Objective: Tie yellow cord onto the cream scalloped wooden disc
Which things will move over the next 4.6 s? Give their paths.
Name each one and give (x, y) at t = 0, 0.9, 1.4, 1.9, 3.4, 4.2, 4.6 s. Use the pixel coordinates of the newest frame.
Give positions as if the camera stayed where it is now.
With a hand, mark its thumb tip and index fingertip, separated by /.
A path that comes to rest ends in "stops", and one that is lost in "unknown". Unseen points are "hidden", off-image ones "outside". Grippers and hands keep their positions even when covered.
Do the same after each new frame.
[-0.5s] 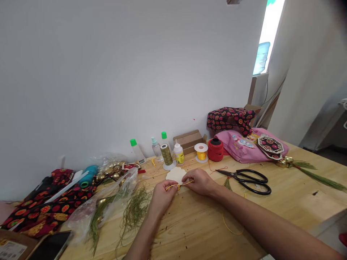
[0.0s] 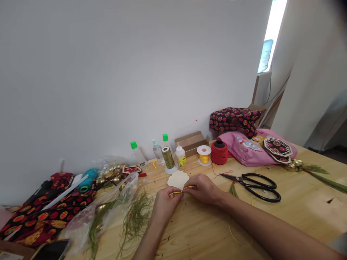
left hand: (181, 193)/(183, 192) (180, 191)/(186, 190) (181, 191)/(186, 191) (180, 190)/(185, 193) (177, 191)/(182, 194) (179, 190)/(184, 200) (180, 190)/(185, 190)

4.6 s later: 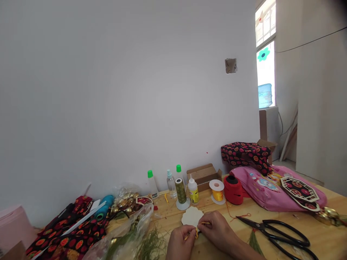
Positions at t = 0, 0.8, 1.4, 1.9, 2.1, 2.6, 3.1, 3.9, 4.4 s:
left hand: (195, 229)/(201, 232) (195, 230)/(200, 232) (195, 229)/(200, 230) (193, 227)/(196, 230) (195, 228)/(199, 230) (198, 227)/(201, 232) (194, 223)/(194, 227) stops
right hand: (201, 225)/(198, 229) (202, 223)/(200, 229) (201, 219)/(202, 228) (201, 223)/(190, 222) (195, 229)/(188, 222) (199, 231)/(195, 232) (197, 230)/(195, 233) (194, 227)/(194, 237) (196, 229)/(194, 233)

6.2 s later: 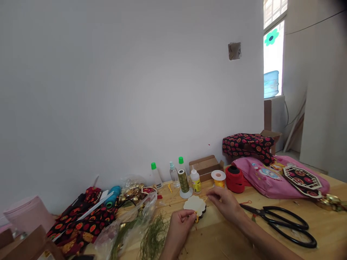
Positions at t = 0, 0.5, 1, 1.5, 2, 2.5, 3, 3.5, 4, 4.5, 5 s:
left hand: (197, 214)/(198, 213) (194, 212)/(195, 215) (197, 213)/(200, 217) (199, 213)/(201, 218) (197, 213)/(197, 219) (198, 214)/(200, 218) (198, 213)/(202, 213) (201, 215)/(205, 216) (198, 215)/(201, 215) (201, 216)/(203, 218) (200, 219)/(202, 222)
right hand: (209, 195)/(205, 196) (213, 197)/(208, 197) (203, 215)/(200, 220) (204, 213)/(199, 218) (202, 212)/(198, 218) (201, 210)/(197, 215) (200, 208)/(198, 212) (202, 206)/(200, 209) (200, 209)/(199, 213) (201, 211)/(199, 214) (201, 212)/(199, 217)

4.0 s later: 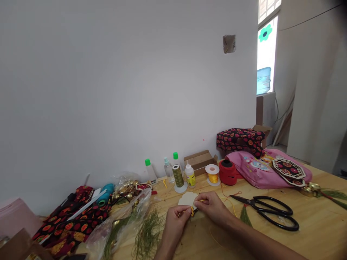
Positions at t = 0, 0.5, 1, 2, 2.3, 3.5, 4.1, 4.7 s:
left hand: (193, 208)/(196, 208) (195, 209)/(197, 211) (194, 212)/(196, 215) (194, 212)/(198, 219) (195, 212)/(200, 213) (196, 210)/(198, 216) (191, 204)/(192, 204) (190, 203)/(191, 204)
right hand: (195, 202)/(193, 206) (195, 204)/(193, 208) (195, 205)/(193, 210) (196, 205)/(194, 210) (197, 203)/(194, 207) (196, 205)/(194, 208) (194, 210)/(195, 213) (194, 211)/(193, 212)

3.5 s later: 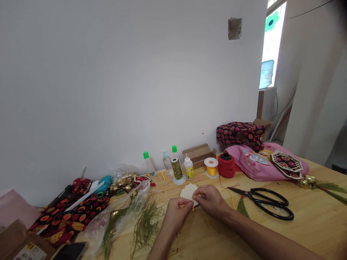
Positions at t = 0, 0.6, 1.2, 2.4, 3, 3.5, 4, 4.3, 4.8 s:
yellow cord: (193, 204) (190, 196) (190, 197) (189, 196) stops
left hand: (194, 202)/(196, 207) (189, 196)/(190, 196) (189, 195)/(189, 196) (189, 196)/(191, 198) (191, 197)/(192, 198) (188, 193)/(187, 203) (189, 193)/(191, 201) (189, 193)/(191, 201) (189, 195)/(190, 195)

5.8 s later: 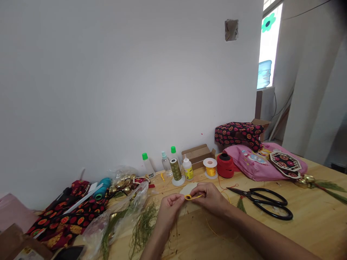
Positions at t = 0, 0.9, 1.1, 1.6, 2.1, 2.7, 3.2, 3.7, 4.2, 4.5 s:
yellow cord: (189, 197) (193, 197) (193, 198) (197, 202) (198, 201) (194, 198) (190, 198) (191, 201) (195, 202) (196, 203)
left hand: (186, 196)/(188, 199) (190, 198)/(194, 203) (190, 198)/(194, 203) (197, 198)/(199, 204) (198, 201)/(200, 205) (192, 195)/(194, 200) (189, 196)/(189, 206) (188, 194)/(191, 196) (192, 197)/(193, 196) (192, 200)/(196, 204)
right hand: (191, 196)/(190, 196) (198, 182)/(198, 191) (199, 188)/(203, 197) (206, 214)/(205, 219) (202, 204)/(205, 210) (202, 186)/(198, 195) (192, 205)/(185, 199) (197, 206)/(193, 206) (194, 197)/(193, 200) (196, 199)/(196, 204)

